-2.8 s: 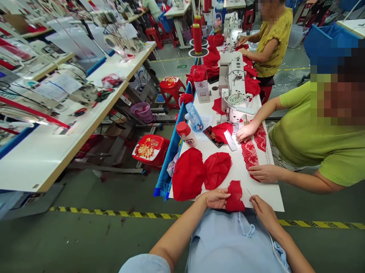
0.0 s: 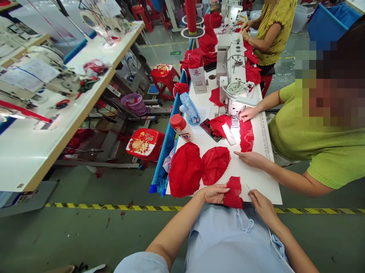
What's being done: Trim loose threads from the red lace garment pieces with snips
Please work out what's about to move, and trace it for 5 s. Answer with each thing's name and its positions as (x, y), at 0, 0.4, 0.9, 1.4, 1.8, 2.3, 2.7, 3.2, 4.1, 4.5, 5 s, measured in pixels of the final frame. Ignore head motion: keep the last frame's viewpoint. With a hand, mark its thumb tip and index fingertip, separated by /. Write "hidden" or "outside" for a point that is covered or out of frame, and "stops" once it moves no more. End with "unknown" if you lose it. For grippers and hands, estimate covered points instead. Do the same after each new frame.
red lace garment piece: (233, 193) (233, 193) (233, 193) (234, 190) (224, 194) (225, 194) (226, 195) (226, 195) (225, 195) (240, 187) (247, 195)
thin metal thread snips: (250, 190) (251, 191) (251, 191) (243, 186) (253, 174) (251, 167) (250, 166) (251, 167) (254, 179) (258, 191) (260, 190)
left hand: (229, 190)/(237, 188) (229, 190)/(237, 188) (229, 190)/(237, 189) (229, 192)/(235, 191) (228, 203)/(232, 203) (228, 200)/(232, 202) (229, 202)/(230, 202) (227, 203)/(228, 203) (229, 200)/(229, 199) (237, 192)/(239, 189) (245, 203)/(247, 193)
right hand: (250, 194)/(250, 199) (251, 194)/(250, 199) (250, 194)/(250, 199) (244, 187)/(239, 179) (253, 176)/(248, 176) (250, 169)/(249, 167) (251, 169)/(250, 167) (252, 170)/(250, 168) (249, 182)/(250, 183) (255, 190)/(246, 193) (249, 191)/(250, 192)

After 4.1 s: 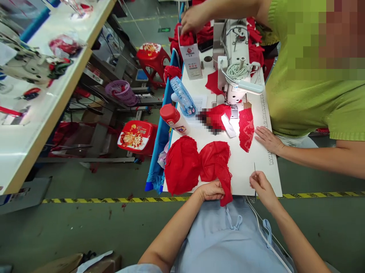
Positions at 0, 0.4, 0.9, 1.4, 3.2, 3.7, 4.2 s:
red lace garment piece: (225, 190) (241, 182) (248, 189) hidden hidden hidden (254, 202)
thin metal thread snips: (255, 173) (260, 186) (262, 184) hidden hidden hidden (266, 196)
left hand: (229, 195)/(229, 193) (238, 186)/(240, 183) (245, 197)/(247, 186) (229, 178)/(230, 164) (227, 177)/(229, 165) stops
right hand: (250, 176)/(251, 177) (257, 186)/(246, 187) (250, 186)/(251, 186) unknown

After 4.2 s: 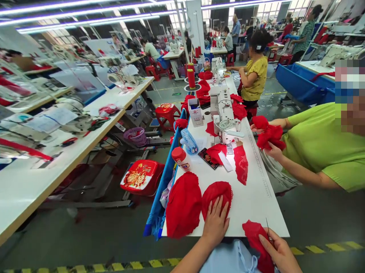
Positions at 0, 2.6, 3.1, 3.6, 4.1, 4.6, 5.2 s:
red lace garment piece: (258, 243) hidden hidden hidden (269, 222) (264, 229) (250, 222)
thin metal thread snips: (269, 234) hidden hidden hidden (282, 217) (279, 227) (274, 228)

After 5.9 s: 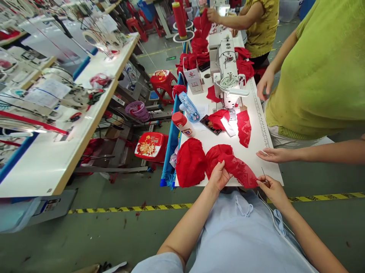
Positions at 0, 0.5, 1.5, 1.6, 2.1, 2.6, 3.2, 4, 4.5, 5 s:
red lace garment piece: (241, 171) (242, 173) (250, 178) (252, 178) (244, 178) (244, 178) (245, 178) (238, 185) (244, 187) (248, 190)
thin metal thread snips: (265, 179) (263, 181) (262, 181) (262, 182) (259, 183) (259, 184) (260, 186) (253, 191) (258, 193) (261, 196)
left hand: (224, 160)/(227, 156) (227, 162)/(225, 158) (250, 176)/(252, 175) (252, 177)/(254, 177) (245, 176)/(245, 178) (245, 175)/(245, 177) (244, 173)/(244, 174) (233, 176)/(234, 178) (242, 146)/(247, 134) (221, 172)/(226, 168)
right hand: (255, 180)/(257, 182) (257, 182)/(255, 180) (250, 184)/(249, 176) (249, 185)/(248, 179) (250, 182)/(250, 186) (249, 184)/(249, 188) (249, 185)/(250, 189) (243, 193)/(246, 197) (246, 194)/(241, 195) (250, 195)/(251, 201)

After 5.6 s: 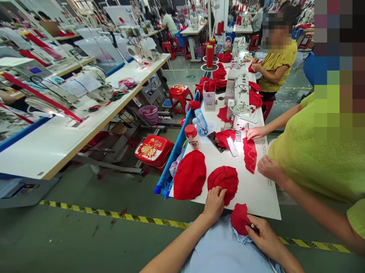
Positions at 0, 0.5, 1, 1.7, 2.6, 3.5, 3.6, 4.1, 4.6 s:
red lace garment piece: (240, 218) (238, 221) (235, 219) (231, 218) (235, 219) stops
thin metal thread snips: (253, 226) (252, 229) (248, 224) (246, 225) (249, 227) stops
right hand: (245, 224)/(242, 230) (243, 227)/(240, 229) (238, 227)/(233, 223) (235, 225)/(233, 230) (239, 225)/(236, 228) stops

